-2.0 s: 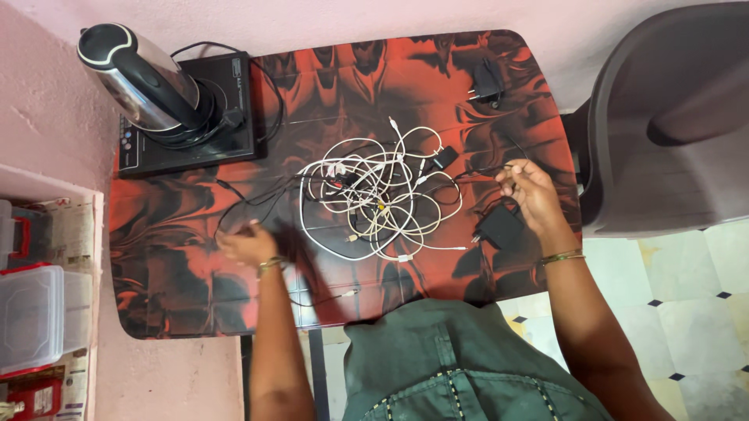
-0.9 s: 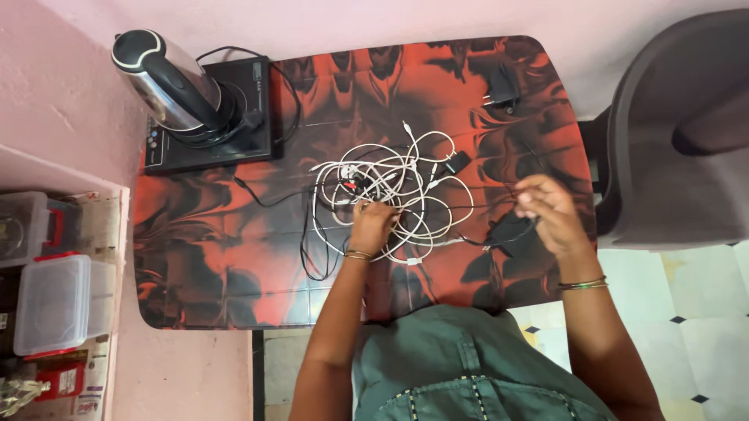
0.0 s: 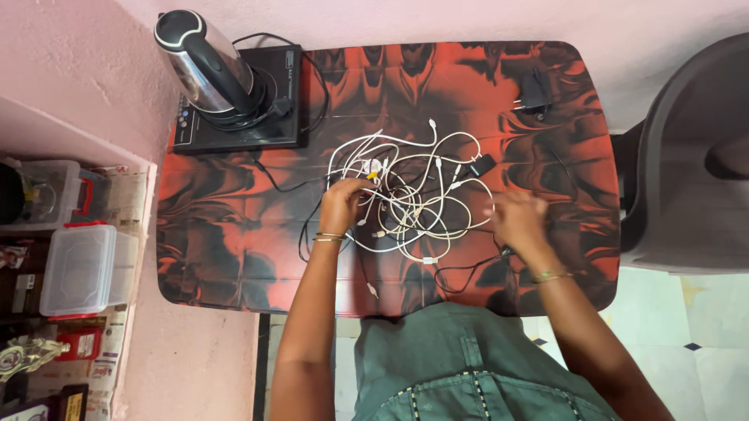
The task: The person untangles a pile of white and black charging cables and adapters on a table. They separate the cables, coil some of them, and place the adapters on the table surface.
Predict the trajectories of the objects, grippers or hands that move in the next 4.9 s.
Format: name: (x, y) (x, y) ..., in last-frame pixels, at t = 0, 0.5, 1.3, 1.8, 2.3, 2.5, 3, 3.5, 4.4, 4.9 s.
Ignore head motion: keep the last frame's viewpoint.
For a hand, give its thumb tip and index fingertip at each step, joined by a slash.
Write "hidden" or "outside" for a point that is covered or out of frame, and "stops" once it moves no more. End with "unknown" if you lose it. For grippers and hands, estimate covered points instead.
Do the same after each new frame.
black square power adapter: (532, 241) (532, 241) (532, 241) (532, 241) (523, 233) (523, 231) (515, 245) stops
thin black charger cable: (466, 269) (434, 248) (463, 256) (472, 255) (465, 239) (462, 240) (372, 197) (354, 192) (403, 211) (404, 213)
tangled bunch of white and black cables: (404, 196) (397, 195) (392, 201) (384, 197) stops
left hand: (359, 192)/(371, 183) (366, 188)/(369, 179) (333, 183)/(311, 173) (450, 192)/(454, 190) (376, 190)/(371, 193) (385, 202)/(384, 206) (214, 159)/(219, 161) (187, 201)/(188, 196) (264, 219)/(270, 219) (314, 210)/(284, 223)
right hand: (485, 215)/(490, 206) (384, 210)/(384, 207) (476, 189)/(465, 184) (515, 199)/(512, 186) (508, 257)/(539, 213) (505, 252)/(529, 209) (488, 212)/(482, 218) (514, 174)/(509, 185) (515, 177)/(514, 178) (450, 218)/(450, 204)

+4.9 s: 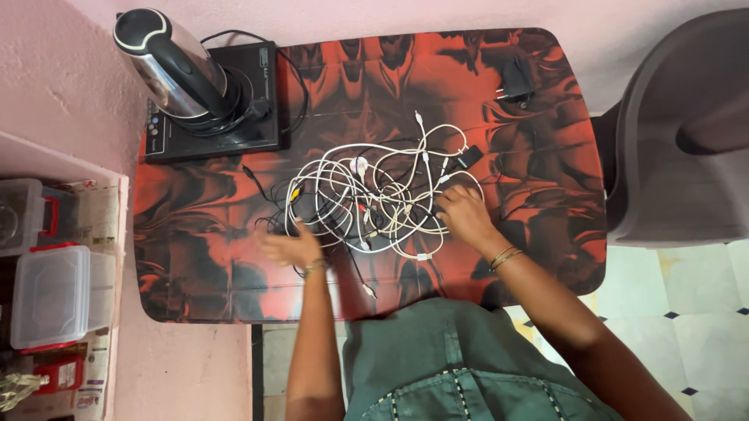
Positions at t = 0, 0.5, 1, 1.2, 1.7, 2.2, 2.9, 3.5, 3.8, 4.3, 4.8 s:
thin black charger cable: (392, 214) (434, 196) (443, 191) (451, 196) (454, 184) (462, 199) (453, 188) (442, 172) (444, 158) (446, 165) (402, 150)
left hand: (299, 217)/(268, 232) (424, 205)/(423, 197) (433, 194)/(438, 193) (430, 201)/(436, 203) (418, 202)/(427, 206) (416, 215)/(421, 226) (416, 202)/(420, 198) (389, 169)/(389, 165) (394, 162)/(391, 160) (372, 227)/(400, 208) (210, 211)/(221, 224)
right hand: (439, 217)/(438, 202) (453, 198)/(447, 192) (479, 188)/(467, 176) (467, 194)/(461, 183) (492, 167)/(494, 160) (501, 187)/(496, 186) (500, 160)/(487, 159) (487, 177)/(484, 173) (500, 156)/(489, 179) (524, 130)/(495, 126) (619, 75)/(599, 85)

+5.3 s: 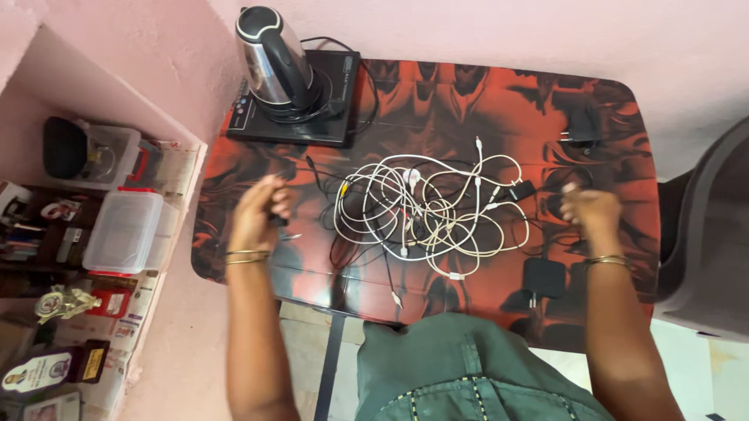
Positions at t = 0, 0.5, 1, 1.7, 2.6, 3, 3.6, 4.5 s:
thin black charger cable: (421, 199) (389, 198) (430, 215) (442, 232) (435, 241) (454, 220) (466, 237) (481, 262)
left hand: (269, 179)/(277, 185) (356, 171)/(385, 164) (419, 203)/(436, 204) (441, 221)/(459, 210) (423, 231)/(458, 226) (443, 210)/(450, 210) (476, 210)/(483, 200) (492, 261)/(487, 270)
right hand: (571, 180)/(572, 195) (403, 190)/(400, 162) (451, 198)/(457, 195) (462, 208)/(470, 203) (470, 188)/(476, 195) (454, 234)/(463, 236) (468, 261)/(464, 254) (505, 279)/(531, 250)

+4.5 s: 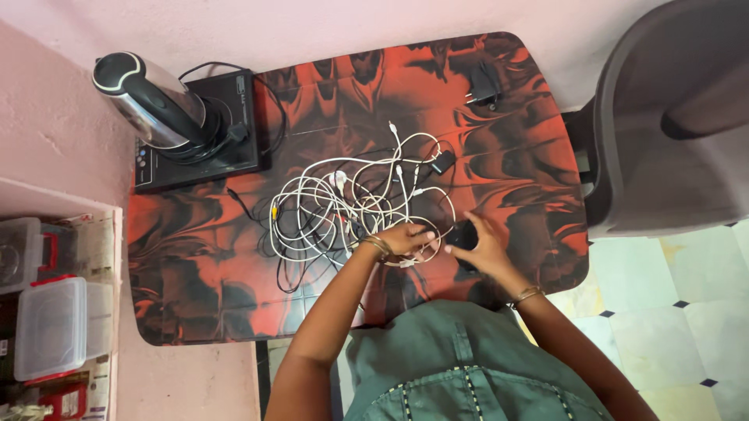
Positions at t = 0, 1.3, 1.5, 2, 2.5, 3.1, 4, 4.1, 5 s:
black square power adapter: (465, 237) (579, 203) (544, 218) (505, 223) (502, 233) stops
thin black charger cable: (424, 240) (260, 220) (233, 219) (250, 216) (304, 233) (382, 229) (418, 226) (423, 244) (446, 238)
left hand: (432, 236)/(432, 245) (225, 196)/(236, 199) (194, 206)/(203, 200) (196, 202)/(217, 175) (243, 210)/(279, 172) (381, 224)/(389, 234) (438, 234)/(422, 215) (442, 253)/(426, 254) (437, 223)/(441, 232)
right hand: (449, 248)/(465, 213) (626, 190)/(582, 172) (542, 198)/(534, 183) (484, 231)/(494, 206) (373, 217)/(370, 185) (392, 223)/(398, 215) (431, 250)/(433, 246) (431, 253)/(435, 245) (454, 212)/(454, 224)

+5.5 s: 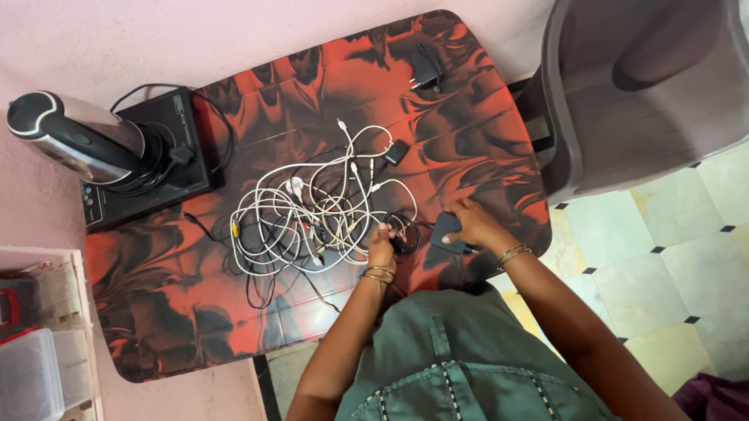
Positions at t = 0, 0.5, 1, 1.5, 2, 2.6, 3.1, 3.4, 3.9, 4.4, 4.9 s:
black square power adapter: (451, 233) (445, 238) (412, 212) (382, 206) (362, 201) (340, 201) (348, 199) (352, 196) (345, 196) (342, 188) (337, 182)
thin black charger cable: (401, 236) (402, 223) (402, 206) (387, 203) (364, 209) (353, 208) (361, 207) (363, 203) (361, 195) (357, 187) (355, 180)
left hand: (382, 222)/(392, 227) (382, 213)/(392, 217) (377, 200)/(389, 202) (372, 198)/(376, 203) (348, 197)/(345, 191) (339, 202)/(336, 188) (350, 211)/(349, 202) (367, 215)/(355, 196) (364, 205)/(350, 189) (368, 215)/(325, 190) (353, 207)/(337, 195)
right hand: (448, 242)/(449, 209) (441, 235)/(446, 213) (426, 216)/(426, 209) (419, 195)/(408, 189) (408, 190)/(399, 186) (393, 192)/(382, 183) (402, 188)/(390, 179) (404, 187)/(394, 176) (399, 190)/(387, 179) (397, 190)/(385, 184) (381, 198)/(379, 196)

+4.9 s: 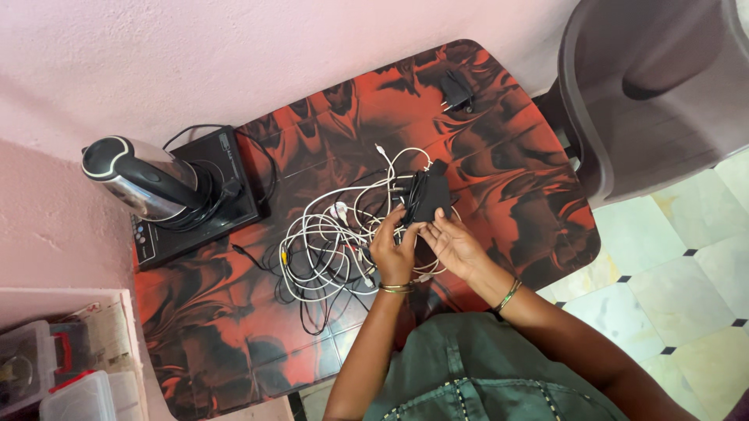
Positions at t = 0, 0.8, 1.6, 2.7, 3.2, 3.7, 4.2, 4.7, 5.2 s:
black square power adapter: (428, 195) (430, 189) (427, 189) (431, 186) (419, 204) (412, 207) (402, 201) (438, 190) (462, 185)
thin black charger cable: (415, 196) (414, 189) (413, 189) (427, 186) (406, 207) (399, 209) (393, 210) (436, 190) (465, 185)
left hand: (418, 222)/(402, 212) (414, 212)/(402, 207) (415, 212)/(404, 214) (413, 211)/(401, 198) (410, 227)/(399, 212) (401, 230)/(396, 221) (390, 224)/(393, 222) (437, 213)/(421, 209) (456, 209)/(435, 193)
right hand: (440, 212)/(437, 211) (436, 205)/(438, 204) (433, 205)/(438, 205) (439, 208)/(445, 189) (431, 221)/(436, 191) (417, 231)/(415, 218) (502, 198)/(493, 187) (499, 178)/(503, 154) (481, 216)/(476, 205)

